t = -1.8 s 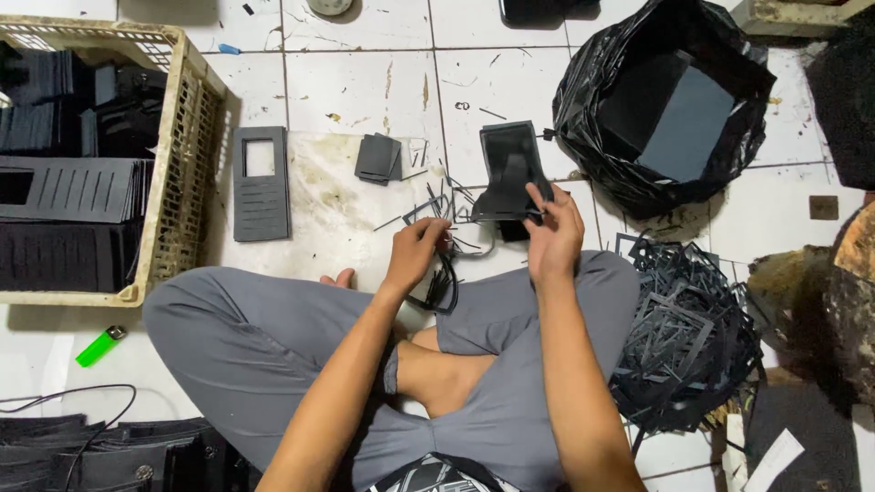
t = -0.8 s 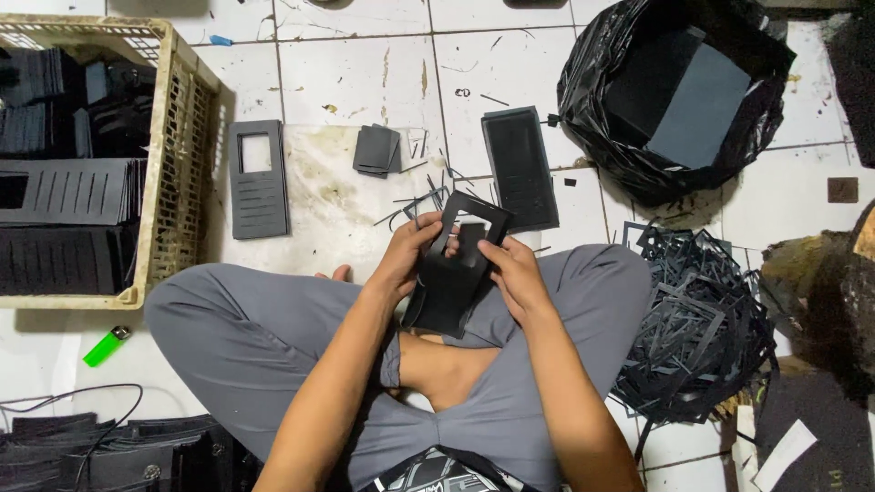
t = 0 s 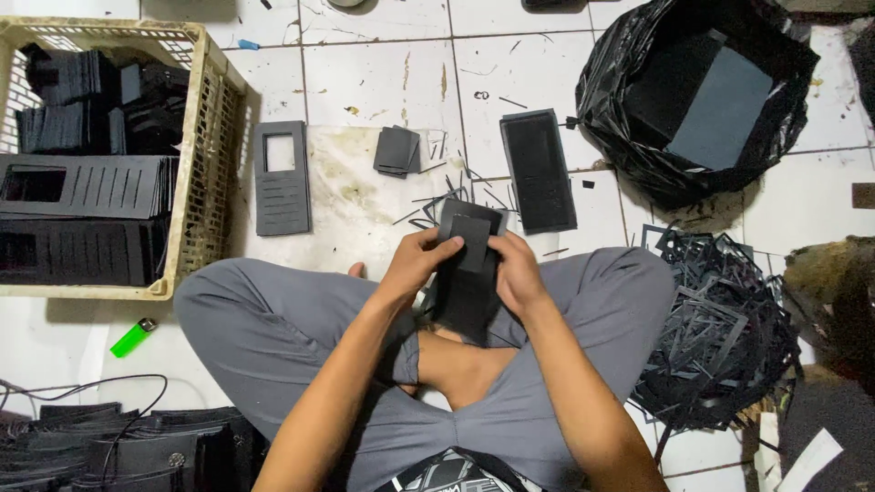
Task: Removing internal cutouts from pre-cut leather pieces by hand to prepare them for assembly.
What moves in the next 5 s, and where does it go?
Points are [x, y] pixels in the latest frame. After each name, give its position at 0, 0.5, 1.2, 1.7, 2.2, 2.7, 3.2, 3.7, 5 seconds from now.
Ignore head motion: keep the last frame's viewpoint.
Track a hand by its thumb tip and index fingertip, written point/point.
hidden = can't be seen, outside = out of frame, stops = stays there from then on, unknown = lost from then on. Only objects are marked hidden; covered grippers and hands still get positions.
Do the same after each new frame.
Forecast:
black slotted leather panel with window: [466, 273] [444, 268] [441, 263] [453, 282] [453, 285] [444, 283] [446, 282] [444, 280] [432, 232]
small black leather rectangle: [470, 243] [468, 231] [389, 149] stops
left hand: [464, 239]/[461, 237] [425, 235]/[437, 251] [422, 226]/[433, 246] [444, 238]/[454, 244] [446, 247]/[455, 255] [425, 227]/[434, 234] [442, 236]/[444, 247] [442, 236]/[446, 249] [423, 223]/[427, 226]
right hand: [490, 238]/[485, 219] [468, 240]/[470, 235] [440, 143]/[452, 157] [462, 241]/[461, 260] [463, 236]/[459, 245] [470, 230]/[464, 229] [448, 258]/[455, 233] [471, 237]/[471, 226] [450, 248]/[448, 260]

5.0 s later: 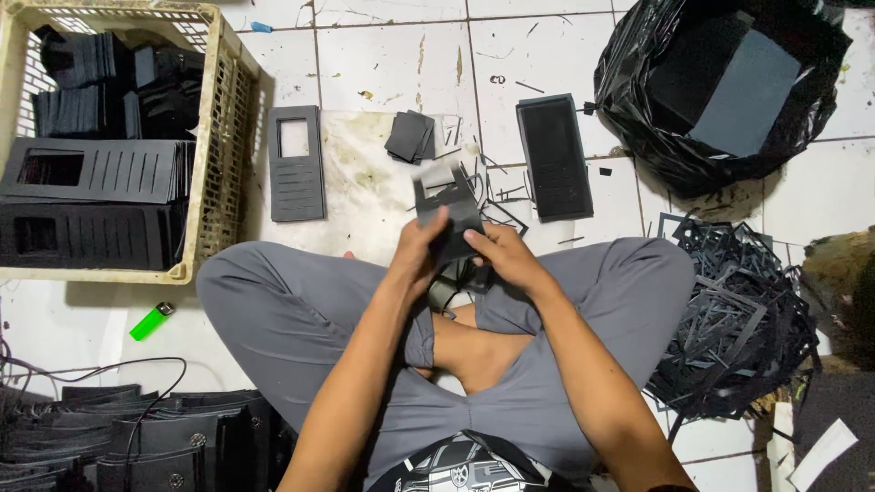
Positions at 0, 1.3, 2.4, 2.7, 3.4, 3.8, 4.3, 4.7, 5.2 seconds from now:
left hand: [444, 211]/[447, 215] [448, 217]/[450, 210] [451, 215]/[449, 214] [461, 220]/[456, 219] [458, 220]/[454, 219] [464, 223]/[463, 220] [459, 217]/[454, 220] [467, 224]/[460, 226] [459, 221]/[455, 219]
right hand: [470, 238]/[468, 249] [477, 224]/[473, 217] [475, 225]/[476, 206] [473, 222]/[475, 217] [474, 223]/[474, 219] [477, 231]/[479, 228] [479, 221]/[477, 219] [476, 226]/[474, 219] [479, 227]/[473, 228]

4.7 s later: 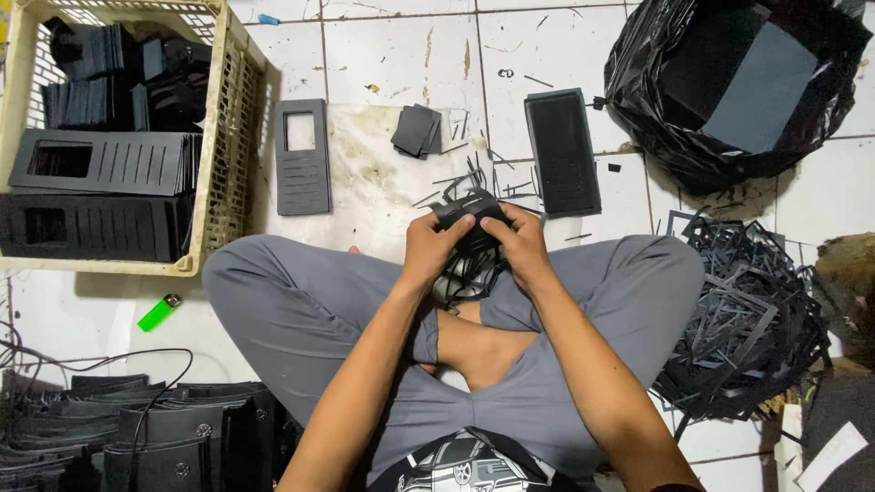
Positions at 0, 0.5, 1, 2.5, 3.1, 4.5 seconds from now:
black slotted leather panel with window: [473, 217] [470, 217] [468, 215] [467, 210] [461, 204] [470, 199]
left hand: [473, 221]/[466, 223] [465, 218]/[461, 216] [469, 209]/[464, 218] [471, 221]/[462, 219] [451, 204]/[446, 202] [447, 205]/[423, 205]
right hand: [482, 222]/[480, 216] [485, 224]/[479, 224] [482, 224]/[480, 221] [486, 219]/[483, 214] [490, 216]/[487, 221] [504, 209]/[505, 201]

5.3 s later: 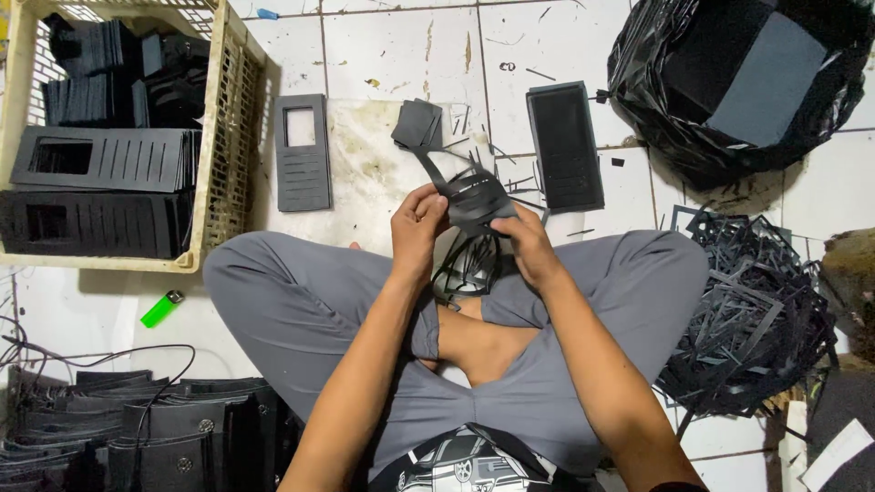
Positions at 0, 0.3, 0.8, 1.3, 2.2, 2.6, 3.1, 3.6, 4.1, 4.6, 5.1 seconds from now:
left hand: [443, 200]/[438, 186] [444, 204]/[441, 190] [450, 205]/[448, 193] [437, 202]/[437, 188] [447, 207]/[443, 194] [449, 213]/[437, 192] [437, 201]/[429, 186] [451, 213]/[447, 191] [438, 207]/[432, 184] [431, 200]/[421, 182] [453, 209]/[445, 190]
right hand: [494, 223]/[485, 212] [504, 209]/[494, 195] [470, 216]/[476, 194] [564, 183]/[547, 189] [460, 220]/[459, 212] [489, 199]/[484, 201] [480, 209]/[475, 199] [464, 221]/[464, 215] [515, 192]/[511, 191] [492, 209]/[486, 202] [478, 213]/[488, 186]

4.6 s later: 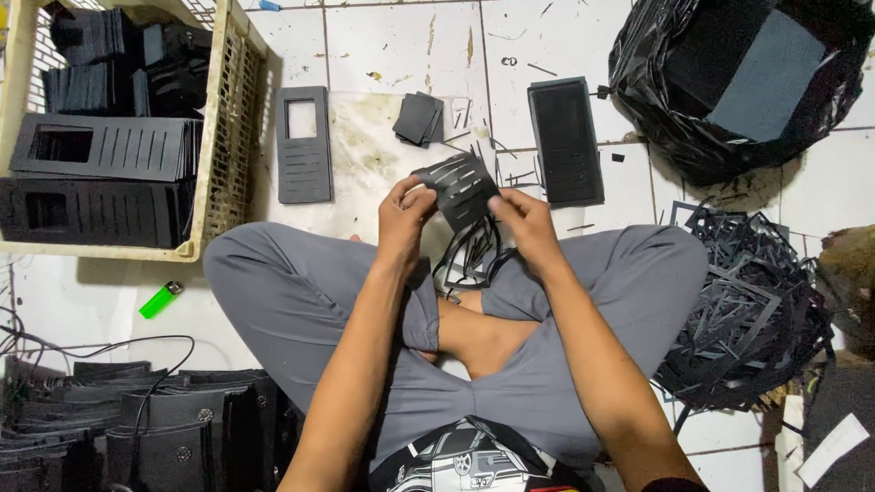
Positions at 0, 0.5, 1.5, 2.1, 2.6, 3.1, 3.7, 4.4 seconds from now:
black slotted leather panel with window: [459, 187] [467, 198] [448, 187] [456, 194] [451, 189] [451, 193] [434, 218] [324, 150]
left hand: [432, 195]/[422, 177] [454, 204]/[447, 185] [434, 194]/[427, 182] [441, 198]/[434, 179] [440, 194]/[436, 180] [434, 196]/[427, 183] [417, 221]/[406, 196] [298, 165]/[288, 143]
right hand: [494, 204]/[487, 198] [479, 208]/[490, 181] [556, 175]/[552, 176] [481, 210]/[489, 172] [470, 215]/[490, 170] [505, 185]/[503, 201] [451, 233]/[448, 213] [326, 169]/[337, 148]

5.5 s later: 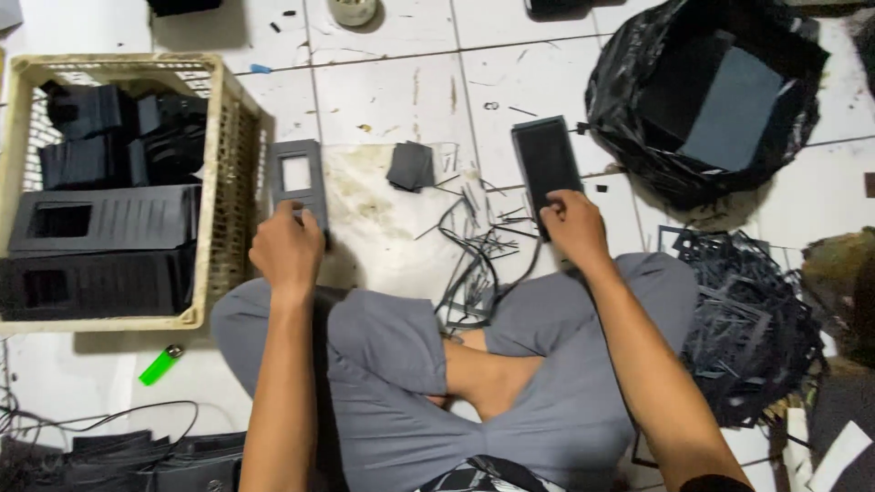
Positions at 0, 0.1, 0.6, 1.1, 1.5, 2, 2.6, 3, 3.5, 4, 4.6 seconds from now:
black slotted leather panel with window: [298, 191] [315, 203] stops
black slotted leather panel: [550, 175] [550, 175] [550, 175] [550, 175] [550, 175] [550, 175] [556, 169] [552, 177] [506, 228] [475, 237] [477, 257]
bunch of thin black leather strips: [474, 271] [474, 271] [497, 258] [561, 275] outside [857, 345] hidden hidden hidden hidden hidden
left hand: [306, 216]/[298, 211] [351, 220]/[347, 213] [491, 265]/[481, 238] [559, 261]/[552, 243] outside [696, 336]/[713, 310] [565, 310]/[564, 302] [572, 306]/[570, 298] [475, 226]/[490, 234] [463, 234]/[472, 235] [454, 235]/[469, 239]
right hand: [546, 214]/[548, 200] [561, 218]/[566, 208] [489, 259]/[495, 240] [570, 261]/[566, 231] outside [824, 354]/[829, 344] [571, 213]/[596, 199] [578, 212]/[597, 194] [535, 238]/[541, 222] [505, 243]/[503, 233] [486, 252]/[498, 208]

